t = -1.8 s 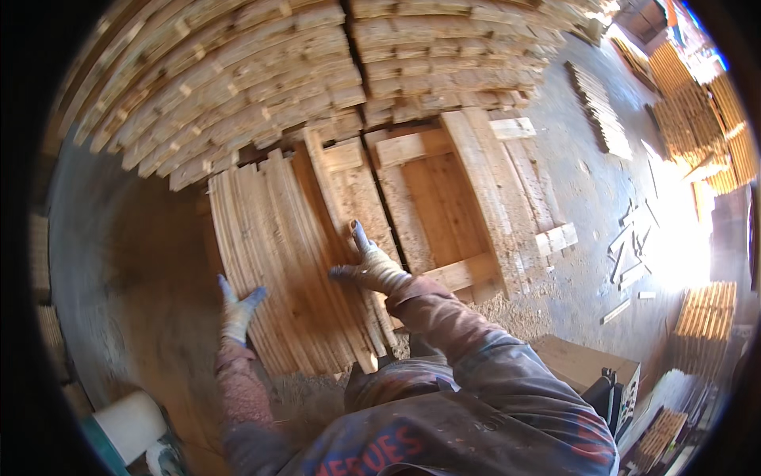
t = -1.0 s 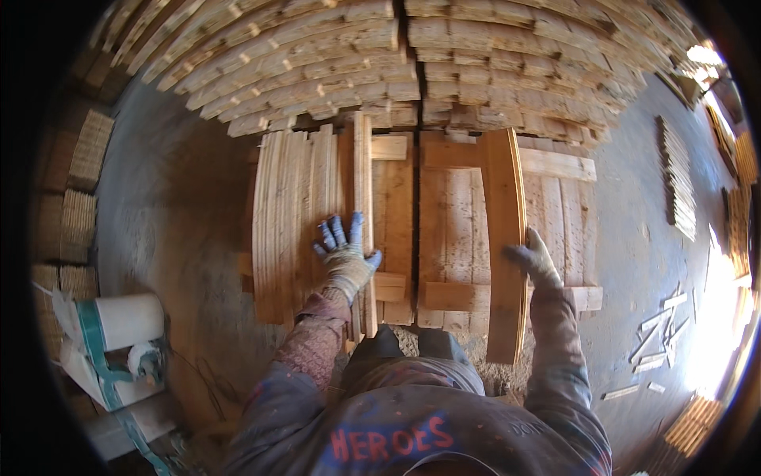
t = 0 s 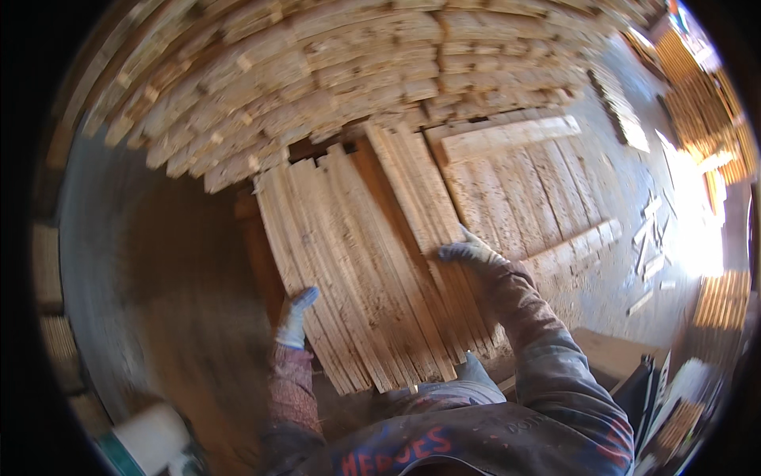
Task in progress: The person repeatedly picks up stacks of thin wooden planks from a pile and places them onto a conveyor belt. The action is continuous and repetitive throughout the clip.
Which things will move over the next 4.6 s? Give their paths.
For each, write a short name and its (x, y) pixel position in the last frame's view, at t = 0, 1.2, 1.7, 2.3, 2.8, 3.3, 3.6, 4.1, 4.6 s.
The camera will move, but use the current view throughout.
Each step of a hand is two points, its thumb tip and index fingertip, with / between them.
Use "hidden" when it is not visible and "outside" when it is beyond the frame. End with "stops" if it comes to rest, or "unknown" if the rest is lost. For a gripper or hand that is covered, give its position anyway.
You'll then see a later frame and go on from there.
large bundle of wooden planks: (375, 262) (627, 460) (638, 432) (651, 397) stops
wooden cross slats: hidden hidden hidden (384, 311) (334, 180) (353, 175) (347, 189) (431, 244) hidden
wooden cross slats: (553, 259) (553, 259) (553, 259) (553, 259) (534, 173) (518, 141) (527, 164) (476, 240) hidden
left hand: (311, 293)/(313, 288) (642, 446)/(634, 438) (644, 423)/(660, 408) (389, 340)/(397, 300) (337, 200)/(347, 154) (355, 194)/(339, 152) (346, 215)/(337, 165) (452, 220)/(411, 196) (302, 253)/(280, 241)
right hand: (442, 249)/(456, 221) outside (591, 460)/(577, 464) (588, 299)/(593, 262) (543, 173)/(532, 149) (517, 151)/(508, 121) (538, 163)/(526, 138) (469, 230)/(486, 218) (532, 215)/(547, 204)

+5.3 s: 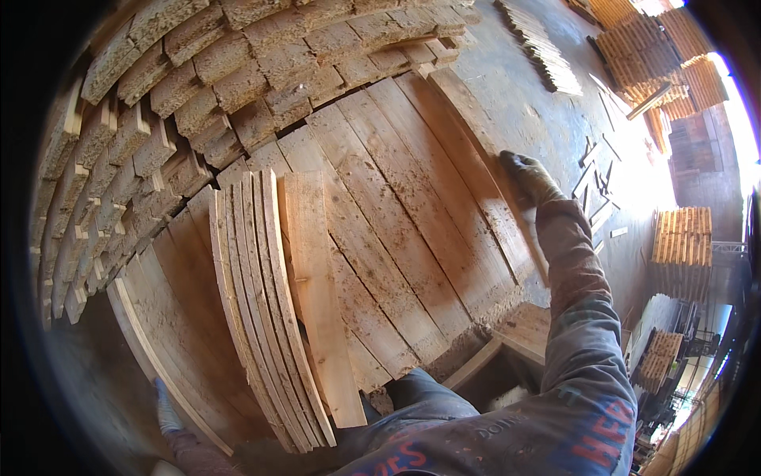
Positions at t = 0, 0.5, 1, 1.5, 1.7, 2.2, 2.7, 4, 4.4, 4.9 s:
large bundle of wooden planks: (271, 312) (271, 312) (271, 312) (281, 323) (263, 346) (268, 338) (252, 341) (290, 328) (292, 333) (343, 408)
few wooden planks: (160, 369) (161, 404) (233, 333) (231, 346) (231, 346) hidden hidden hidden hidden hidden
few wooden planks: (499, 167) (494, 211) (452, 299) (419, 338) (328, 365) hidden hidden hidden hidden hidden
few wooden planks: hidden hidden hidden hidden hidden (414, 240) (412, 218) (359, 330) hidden hidden
left hand: (157, 379)/(168, 376) (170, 421)/(165, 411) (256, 362)/(214, 342) (373, 367)/(362, 327) (294, 363)/(259, 308) (247, 367)/(232, 351) (348, 367)/(314, 325) (244, 352)/(234, 339) (226, 355)/(236, 340) (237, 418)/(247, 382)
right hand: (501, 153)/(495, 162) (483, 203)/(478, 194) (452, 298)/(473, 237) (408, 309)/(466, 259) (329, 347)/(388, 289) (316, 362)/(354, 310) (427, 222)/(425, 226) (350, 364)/(412, 298) (370, 346)/(399, 305) (405, 449)/(418, 412)

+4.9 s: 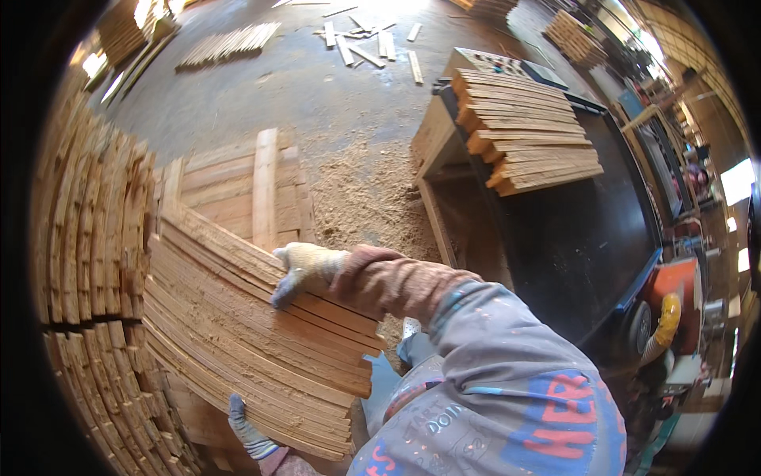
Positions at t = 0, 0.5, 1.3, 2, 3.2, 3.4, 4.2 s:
large bundle of wooden planks: (256, 327) (576, 252) (591, 241) stops
pair of wooden planks: hidden hidden hidden (256, 445) (217, 389) (268, 278) (639, 298)
pair of wooden planks: hidden hidden hidden (211, 308) (353, 257) (613, 285) (642, 310)
left hand: (234, 399)/(237, 381) (551, 228)/(529, 177) (415, 268)/(396, 239) (273, 451)/(278, 451) (239, 431)/(242, 417) (249, 351)/(256, 318) (621, 336)/(630, 291)
right hand: (276, 301)/(267, 277) (593, 319)/(594, 304) (605, 294)/(596, 312) (242, 310)/(241, 283) (360, 283)/(361, 255) (601, 313)/(602, 279) (633, 309)/(628, 308)

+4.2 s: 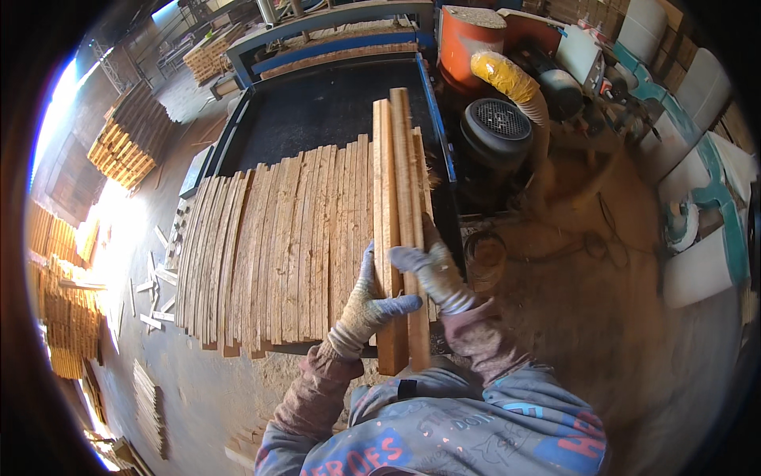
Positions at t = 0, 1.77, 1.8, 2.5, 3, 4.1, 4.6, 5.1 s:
wooden cross slat: hidden (285, 473) (285, 473) (285, 473) (285, 473) (293, 453) (277, 464) hidden
left hand: (416, 301)/(379, 241) outside outside outside outside outside outside outside
right hand: (402, 245)/(416, 215) (233, 450)/(235, 446) (254, 471)/(256, 466) outside outside (279, 472)/(251, 452) outside/(248, 468) outside/(249, 472)

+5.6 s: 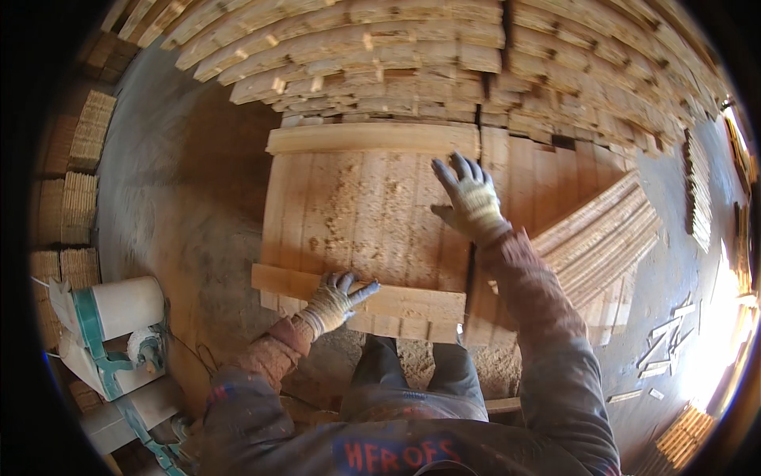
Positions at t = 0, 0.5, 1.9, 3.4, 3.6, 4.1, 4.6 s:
large bundle of wooden planks: (589, 244) (589, 244) (589, 244) (589, 244) (594, 273) (582, 273) (587, 337)
wooden cross slat: (357, 294) (257, 227) (321, 232) hidden hidden hidden hidden
wooden cross slat: (372, 138) (368, 193) (540, 316) hidden hidden hidden hidden
left hand: (354, 313)/(376, 284) (276, 215)/(280, 208) (332, 251)/(339, 235) (592, 348)/(582, 334) (586, 260)/(584, 219) (558, 241)/(547, 220) (573, 295)/(574, 271)
right hand: (437, 206)/(437, 161) (346, 213)/(370, 192) (511, 383)/(532, 360) (606, 333)/(619, 342) (593, 314)/(617, 331) (587, 335)/(595, 334) (586, 398)/(592, 393)

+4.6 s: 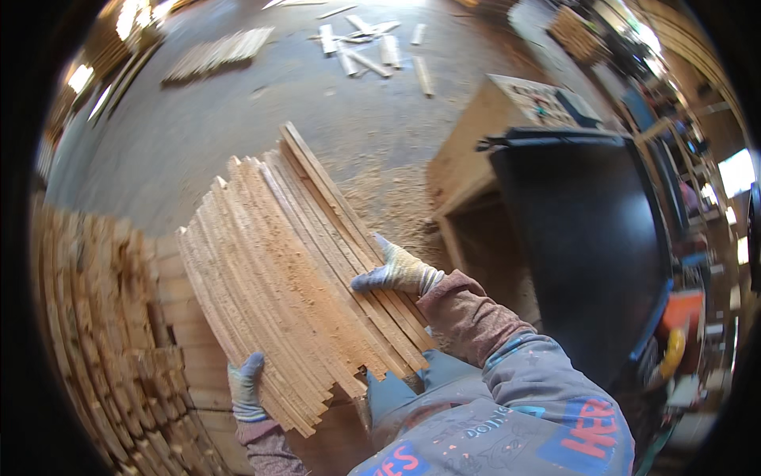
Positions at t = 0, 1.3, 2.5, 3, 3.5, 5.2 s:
large bundle of wooden planks: (307, 280) (589, 196) hidden hidden hidden hidden
small stack of wooden planks: hidden hidden (302, 465) (280, 440) outside outside
small stack of wooden planks: hidden hidden (238, 232) (226, 250) (242, 255) hidden
sawdust-covered plank: hidden hidden (282, 401) (282, 401) (282, 401) (271, 413)
left hand: (258, 354)/(247, 335) (588, 197)/(584, 160) (310, 467)/(315, 474) (296, 446)/(295, 444) (318, 473)/outside (279, 413)/(278, 410)
right hand: (357, 283)/(370, 234) (591, 242)/(585, 261) (230, 225)/(239, 224) (219, 247)/(226, 245) (245, 250)/(240, 237) (238, 200)/(234, 190)

